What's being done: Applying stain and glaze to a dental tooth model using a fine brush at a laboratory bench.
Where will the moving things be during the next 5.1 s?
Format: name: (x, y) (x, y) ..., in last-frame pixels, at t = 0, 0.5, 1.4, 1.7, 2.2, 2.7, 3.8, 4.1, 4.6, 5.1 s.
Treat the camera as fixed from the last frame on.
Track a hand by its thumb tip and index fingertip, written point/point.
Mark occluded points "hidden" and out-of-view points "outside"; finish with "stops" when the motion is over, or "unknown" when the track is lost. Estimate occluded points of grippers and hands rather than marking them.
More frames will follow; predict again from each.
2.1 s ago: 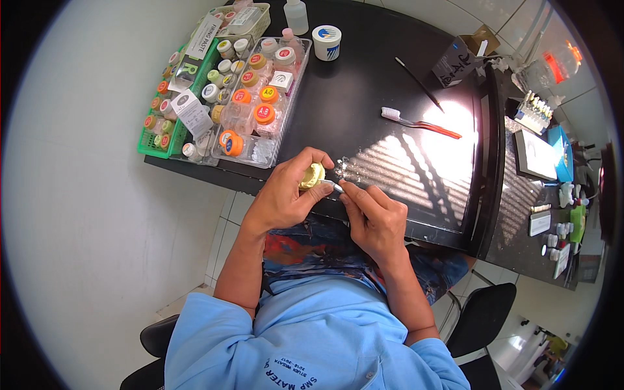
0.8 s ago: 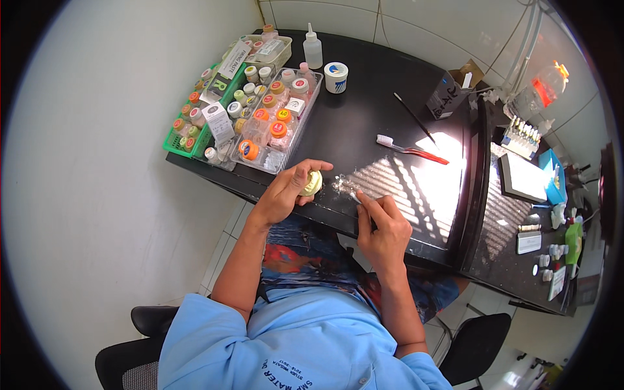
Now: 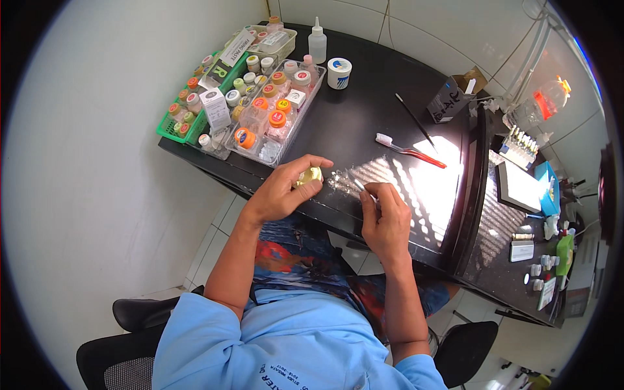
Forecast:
yellow dental model: (309, 178) (307, 184) (304, 188) (304, 188) (307, 188) (310, 188) (311, 190) stops
small metal carving tool: (365, 190) (339, 196) (333, 203) (333, 202) (335, 203) (338, 203) stops
left hand: (319, 185)/(330, 167) (331, 202)/(327, 173) (323, 198)/(323, 180) (323, 197)/(322, 183) (325, 200)/(323, 181) (327, 200)/(326, 177) (326, 199)/(326, 180) (329, 199)/(326, 184) stops
right hand: (363, 193)/(367, 190) (340, 199)/(344, 199) (330, 208)/(336, 205) (330, 207)/(337, 205) (333, 208)/(338, 204) (336, 208)/(341, 200) stops

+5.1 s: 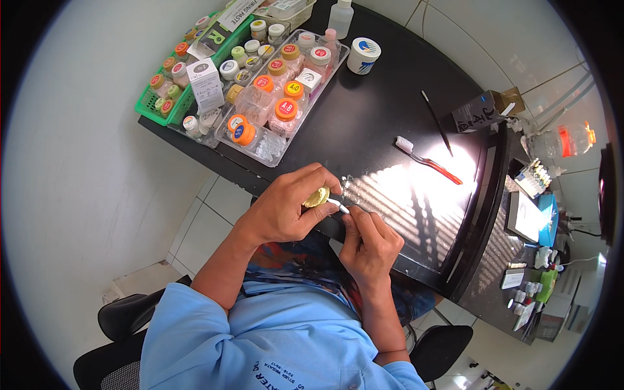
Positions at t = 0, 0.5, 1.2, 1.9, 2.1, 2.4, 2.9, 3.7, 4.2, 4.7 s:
yellow dental model: (317, 197) (317, 195) (317, 196) (316, 197) (317, 195) (316, 198) (317, 197) (316, 197) (315, 197) (310, 180)
small metal carving tool: (346, 211) (346, 211) (346, 211) hidden hidden hidden (344, 212) (344, 211) (346, 205) (357, 196)
left hand: (334, 208)/(333, 190) (336, 209)/(335, 189) (333, 209)/(333, 190) (335, 209)/(333, 191) (333, 209)/(333, 191) (336, 208)/(334, 193) (336, 209)/(335, 191) (334, 209)/(333, 192) (337, 205)/(331, 192) (328, 203)/(335, 173)

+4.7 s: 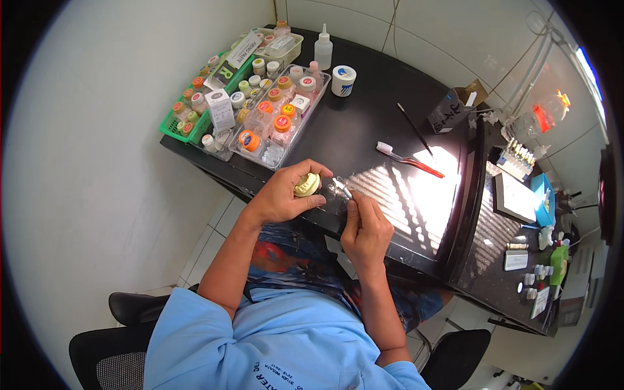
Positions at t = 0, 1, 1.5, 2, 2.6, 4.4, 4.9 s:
small metal carving tool: (348, 194) (345, 192) (349, 190) (333, 198) stops
left hand: (324, 203)/(328, 178) (316, 199)/(328, 165) (328, 198)/(332, 170) (334, 200)/(331, 168) (331, 196)/(327, 164) (330, 195)/(326, 171) (330, 195)/(326, 171)
right hand: (351, 200)/(350, 192) (347, 200)/(348, 194) (350, 197)/(350, 193) (336, 201)/(338, 200) stops

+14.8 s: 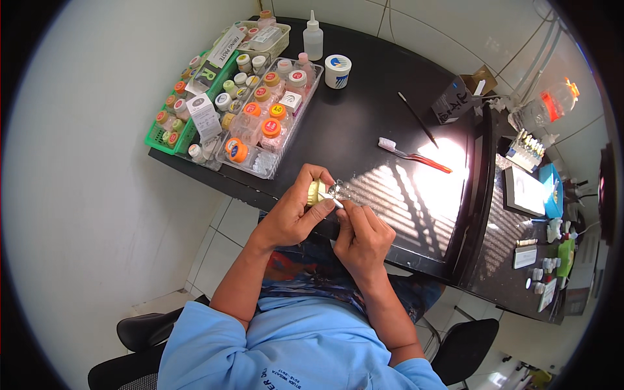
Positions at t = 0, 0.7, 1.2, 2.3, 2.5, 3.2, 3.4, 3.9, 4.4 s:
small metal carving tool: (339, 206) (362, 203) (352, 197) (334, 212) stops
left hand: (333, 203)/(330, 179) (324, 205)/(326, 165) (321, 207)/(331, 170) (326, 210)/(329, 186) (326, 211)/(330, 188) (323, 212)/(329, 193) stops
right hand: (339, 209)/(342, 205) (372, 213)/(369, 201) (350, 203)/(354, 197) (336, 216)/(339, 209) unknown

